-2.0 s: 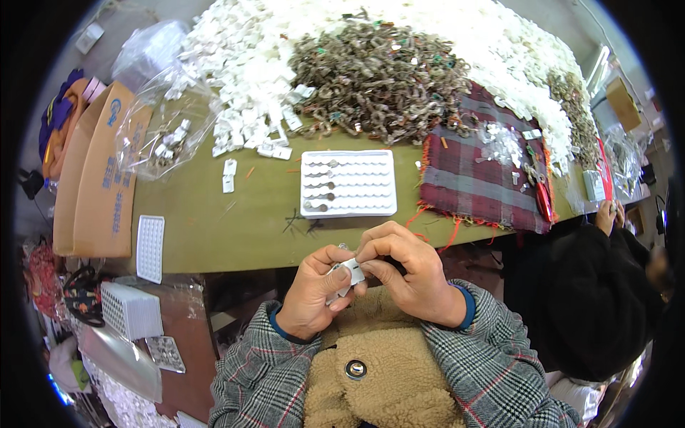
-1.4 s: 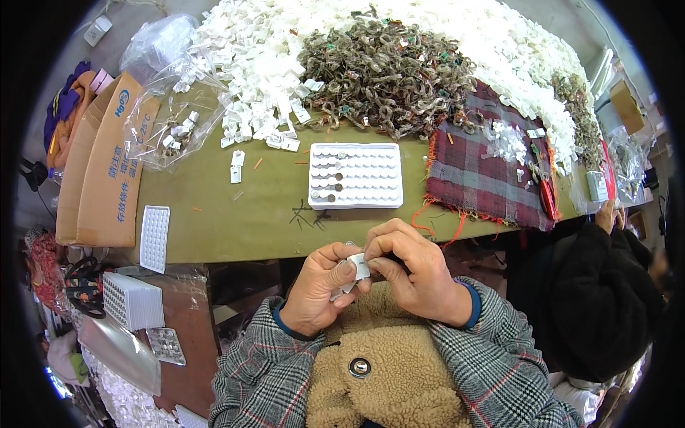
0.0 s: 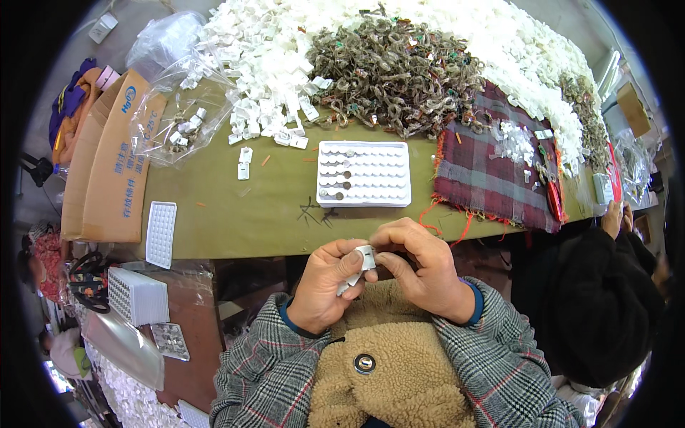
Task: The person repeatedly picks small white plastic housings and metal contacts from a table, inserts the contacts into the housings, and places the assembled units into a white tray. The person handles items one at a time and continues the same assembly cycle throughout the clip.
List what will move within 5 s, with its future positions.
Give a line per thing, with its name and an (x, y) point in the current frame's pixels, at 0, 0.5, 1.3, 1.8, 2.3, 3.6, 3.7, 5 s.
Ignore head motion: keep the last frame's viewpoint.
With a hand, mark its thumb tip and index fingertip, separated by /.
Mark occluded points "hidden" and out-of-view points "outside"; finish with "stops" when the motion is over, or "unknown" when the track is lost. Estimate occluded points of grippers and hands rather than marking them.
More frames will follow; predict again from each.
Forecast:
white plastic battery housing: (362, 262) (358, 276) hidden hidden hidden hidden hidden hidden
white plastic battery housing: (244, 163) (244, 163) (252, 158) (396, 235) (409, 267) (416, 247) (416, 251) (372, 239)
coiled wire bundle with contact: hidden hidden hidden (487, 112) (478, 119) (450, 233) (448, 236) (396, 252)
left hand: (354, 251)/(366, 245) (359, 241)/(368, 238) (262, 164)/(252, 161) (379, 236)/(376, 226) (401, 280)/(407, 274) (413, 264)/(420, 239) (414, 269)/(422, 242) (372, 254)/(376, 233)
right hand: (379, 260)/(382, 250) (386, 255)/(385, 246) (395, 245)/(394, 235) (406, 245)/(404, 231) (474, 122)/(477, 120) (440, 229)/(438, 217) (435, 239)/(434, 226) (392, 257)/(390, 253)

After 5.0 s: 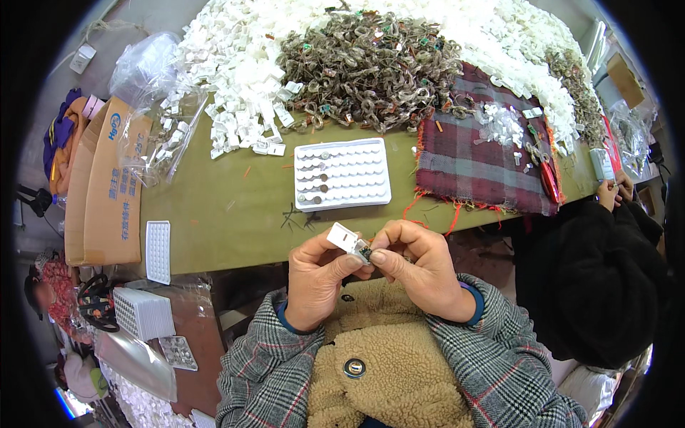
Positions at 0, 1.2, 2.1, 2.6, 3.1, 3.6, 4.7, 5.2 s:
white plastic battery housing: (349, 242) (340, 261) (329, 231) (308, 217) (305, 214) (317, 229) (316, 219) (318, 234)
coiled wire bundle with contact: (367, 255) (365, 260) (329, 246) (306, 223) (308, 221) (318, 253) (307, 233) (315, 251)
silver button cell battery: (324, 155) (324, 155) (324, 155) (324, 155) (328, 156) (314, 240) (318, 229) hidden
left hand: (354, 255)/(358, 234) (359, 266)/(344, 253) (331, 244)/(338, 232) (306, 229)/(315, 215) (300, 226)/(313, 211) (313, 244)/(324, 229) (313, 232)/(326, 219) (319, 251)/(331, 241)
right hand: (373, 258)/(371, 253) (375, 261)/(375, 253) (345, 243)/(339, 234) (350, 159)/(346, 150) (345, 164)/(336, 156) (337, 246)/(318, 233) (335, 227)/(329, 215) (339, 257)/(327, 247)

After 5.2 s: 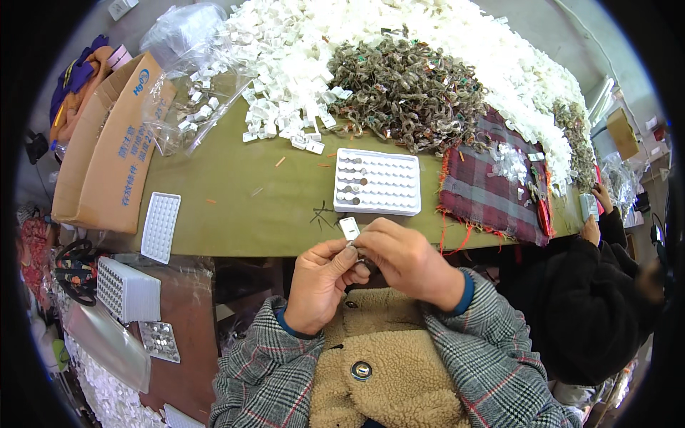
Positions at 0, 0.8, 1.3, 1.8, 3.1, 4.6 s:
white plastic battery housing: (351, 233) (361, 250) (350, 235) (374, 257) (409, 260) (392, 254)
coiled wire bundle with contact: (364, 251) (371, 273) (381, 279) (390, 286) (421, 264) hidden
left hand: (349, 250)/(359, 243) (356, 263)/(365, 261) (345, 245)/(355, 243) (374, 270)/(381, 269) (403, 249)/(408, 248) (378, 252)/(389, 244)
right hand: (368, 257)/(361, 245) (372, 270)/(371, 257) (355, 271)/(355, 248) (369, 251)/(374, 254) (479, 181)/(482, 181) (405, 255)/(408, 253)

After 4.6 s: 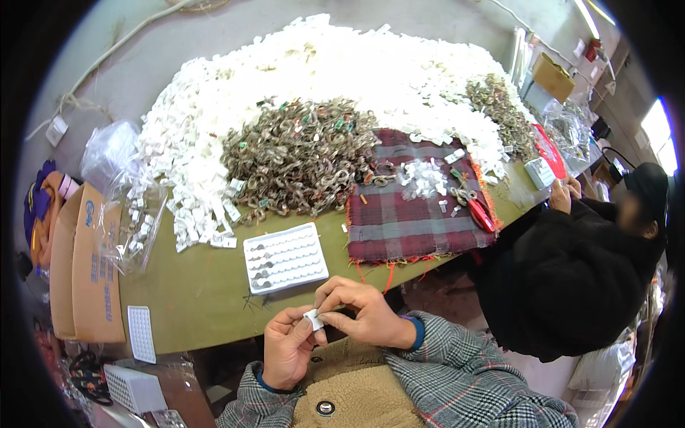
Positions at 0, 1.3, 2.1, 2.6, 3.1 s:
coiled wire bundle with contact: (382, 179) (362, 197) (311, 225) (299, 311) (312, 327)
small coiled wire bundle: hidden hidden (295, 232) (229, 317) (252, 302)
left hand: (303, 320)/(312, 309) (308, 312)/(321, 320) (285, 234)/(298, 239) (271, 318)/(275, 302) (289, 330)/(293, 315)
right hand: (323, 318)/(325, 315) (370, 182)/(372, 172) (317, 234)/(309, 209) (301, 321)/(296, 306) (319, 330)/(314, 325)

